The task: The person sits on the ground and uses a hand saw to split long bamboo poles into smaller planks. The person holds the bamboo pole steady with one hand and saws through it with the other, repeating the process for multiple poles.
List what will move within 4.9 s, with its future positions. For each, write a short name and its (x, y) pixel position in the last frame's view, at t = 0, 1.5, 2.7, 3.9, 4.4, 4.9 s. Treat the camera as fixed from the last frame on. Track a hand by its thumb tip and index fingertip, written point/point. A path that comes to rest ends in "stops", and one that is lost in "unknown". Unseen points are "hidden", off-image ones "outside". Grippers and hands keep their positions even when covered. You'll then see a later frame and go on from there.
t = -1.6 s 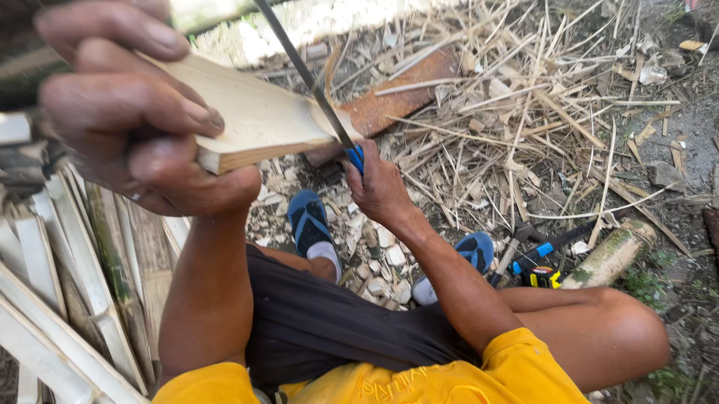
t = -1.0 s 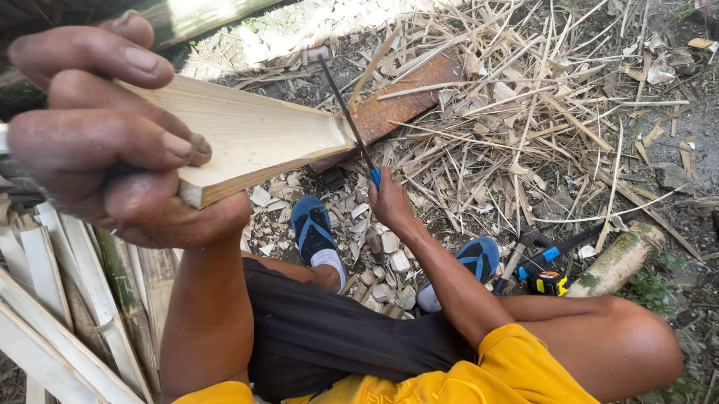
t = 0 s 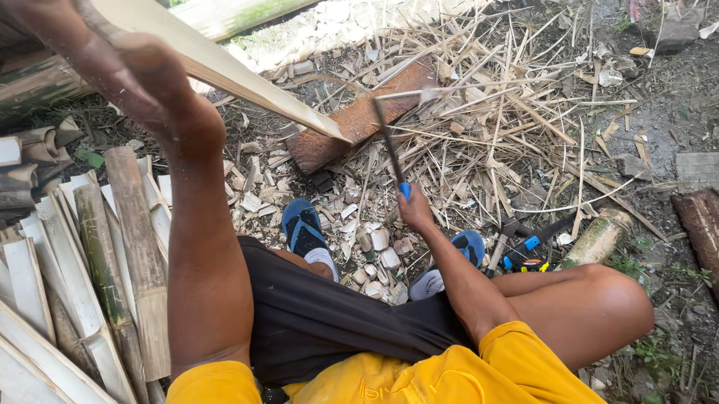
machete with blue handle: (391, 151) (313, 106) (320, 117) (350, 139) (314, 99) (309, 116)
split bamboo slat with green-brown skin: (230, 73) (223, 88) (233, 83) (252, 80) (267, 82) (250, 78)
left hand: (171, 56)/(96, 34) (112, 48)/(162, 15) (158, 59)/(141, 20) (236, 68)/(104, 7) (250, 69)/(105, 41) (223, 45)/(120, 16)
right hand: (399, 193)/(407, 192) (363, 182)/(368, 190) (343, 165)/(345, 176) (367, 182)/(368, 199) (342, 169)/(340, 183) (343, 187)/(344, 189)

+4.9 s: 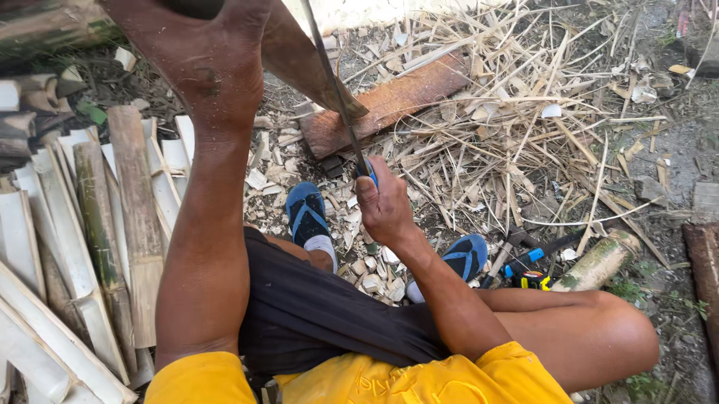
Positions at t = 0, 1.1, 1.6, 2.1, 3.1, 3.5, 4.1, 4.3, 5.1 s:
machete with blue handle: (339, 99) (351, 95) (362, 114) (367, 112) (372, 122) (386, 155) (404, 143) (397, 159) (345, 106)
split bamboo slat with green-brown skin: (290, 54) (291, 58) (294, 55) (297, 52) (303, 62) (305, 67) (275, 51) (266, 63) (209, 100)
left hand: (265, 11)/outside (276, 24)/outside unknown
right hand: (368, 181)/(365, 181) (378, 164)/(380, 178) (382, 164)/(387, 184) (386, 165)/(386, 183) (381, 171)/(380, 185) (394, 197)/(391, 212) (405, 199)/(414, 191) (400, 204)/(407, 203) (360, 158)/(371, 151)

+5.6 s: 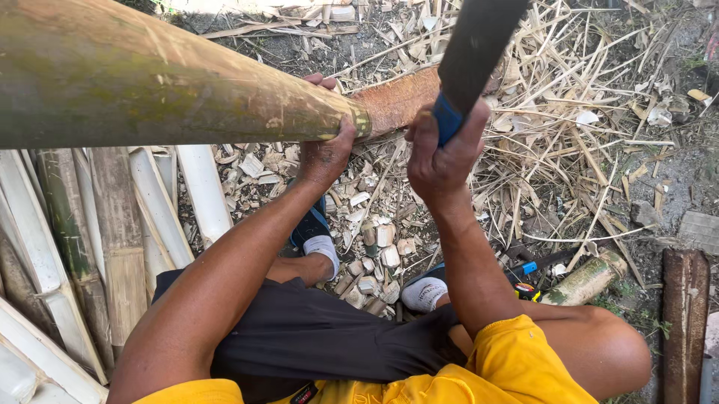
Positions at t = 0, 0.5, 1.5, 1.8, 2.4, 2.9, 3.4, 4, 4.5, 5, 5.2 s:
machete with blue handle: (477, 50) (397, 54) (366, 101) (381, 70) (378, 128) (403, 146) (398, 154) (326, 71) (340, 101) (347, 107) (366, 88)
split bamboo slat with green-brown skin: (213, 92) (210, 91) (219, 78) (220, 68) (307, 44) (358, 53) (331, 61) (293, 69) (273, 52) (269, 56) (266, 63)
left hand: (344, 121)/(316, 80) (349, 124)/(321, 82) (351, 120)/(327, 80) (350, 117)/(332, 80) (323, 52)/(259, 8) (353, 29)/(334, 10) outside (238, 7)/outside (181, 6)/outside (189, 7)/outside outside
right hand: (432, 122)/(445, 112) (395, 123)/(403, 116) (375, 156)/(386, 153) (385, 146)/(394, 138) (382, 184)/(389, 181) (398, 201)/(401, 203) (397, 209)/(410, 204) (352, 166)/(346, 160) (344, 150)/(347, 155) (353, 145)/(353, 151) (371, 147)/(369, 159)

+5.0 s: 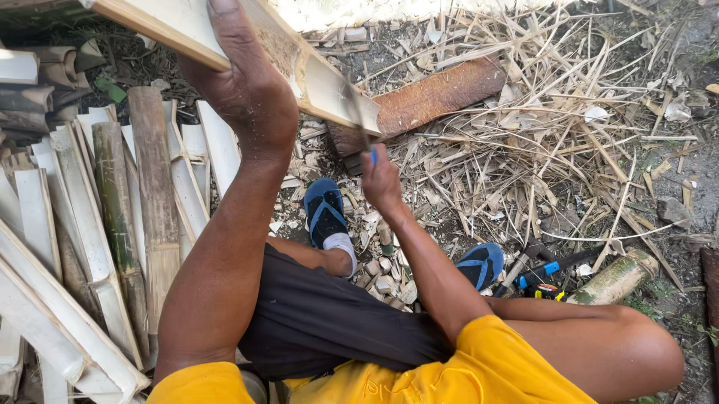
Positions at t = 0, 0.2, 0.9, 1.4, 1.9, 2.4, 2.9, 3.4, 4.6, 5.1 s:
machete with blue handle: (361, 121) (378, 108) (388, 104) (397, 129) (407, 145) (340, 104) (375, 132) (374, 137) (391, 131) (389, 125)
split bamboo slat with green-brown skin: (286, 62) (284, 66) (310, 73) (315, 76) (316, 78) (291, 60) (288, 70) (295, 64) (336, 64) (330, 64)
left hand: (230, 26)/(225, 5) (221, 19)/(222, 2) (270, 34)/(319, 21) (275, 37)/(318, 17) (275, 42)/(302, 15) (318, 62)/(281, 12) (332, 79)/(291, 33) (338, 77)/(295, 28) (347, 41)/outside (304, 24)/outside
right hand: (366, 154)/(367, 161) (385, 159)/(384, 172) (412, 168)/(407, 186) (416, 172)/(415, 195) (418, 186)/(418, 208) (379, 195)/(377, 195) (385, 173)/(387, 185) (386, 174)/(387, 180) (403, 171)/(398, 195) (395, 169)/(393, 187)

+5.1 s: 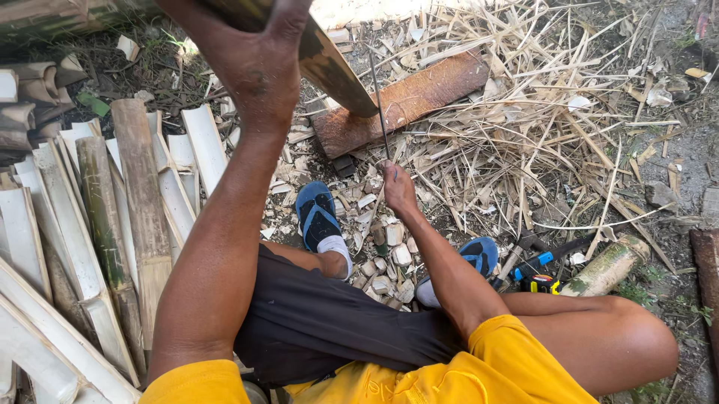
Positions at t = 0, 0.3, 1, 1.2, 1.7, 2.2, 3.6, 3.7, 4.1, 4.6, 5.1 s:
machete with blue handle: (381, 116) (390, 133) (401, 145) (414, 82) (367, 99) (426, 67) (371, 105) (373, 79) (380, 101) (391, 136) (314, 155)
split bamboo slat with green-brown skin: (320, 54) (326, 56) (270, 61) (266, 69) (243, 77) (251, 75) (255, 75) (256, 77) (257, 63) (276, 58) (182, 157)
left hand: (293, 12)/outside (306, 18)/outside (331, 85)/(303, 47) (350, 98)/(324, 57) (345, 104)/(321, 64) (348, 100)/(321, 59) (351, 105)/(329, 68) (352, 104)/(327, 66) (356, 98)/(338, 60) (310, 91)/(296, 58) (244, 183)/(211, 187)
right hand: (388, 160)/(386, 179) (395, 176)/(389, 195) (407, 195)/(411, 194) (417, 148)/(420, 140) (383, 150)/(391, 143) (399, 120)/(403, 114) (383, 154)/(392, 153) (388, 141)/(392, 139) (387, 154)/(398, 148) (396, 187)/(403, 184) (367, 208)/(363, 198)

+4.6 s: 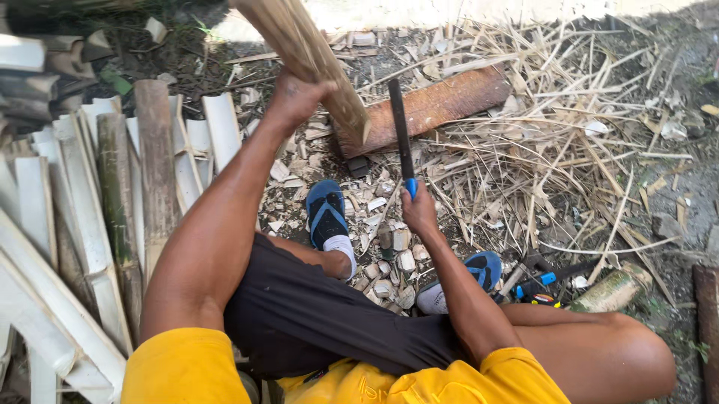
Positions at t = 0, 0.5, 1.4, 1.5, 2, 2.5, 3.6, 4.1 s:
machete with blue handle: (403, 140) (328, 151) (286, 160) (288, 164) (316, 167) (448, 156) (525, 87) (573, 101)
split bamboo slat with green-brown skin: (306, 54) (204, 140) hidden hidden hidden hidden hidden hidden
pale split bamboo slat: (224, 135) (224, 135) (224, 135) (224, 135) (201, 224) (234, 160) hidden (463, 76)
left hand: (334, 87)/(324, 56) (260, 171)/(227, 172) (192, 191)/(169, 191) (231, 206)/(208, 203) (265, 225)/(255, 217) (260, 149)/(228, 116) unknown
right hand: (403, 189)/(411, 188) (374, 206)/(371, 197) (326, 198)/(333, 186) (329, 200)/(336, 190) (369, 213)/(372, 211) (440, 202)/(445, 205) (505, 179)/(522, 155) (539, 189)/(556, 169)

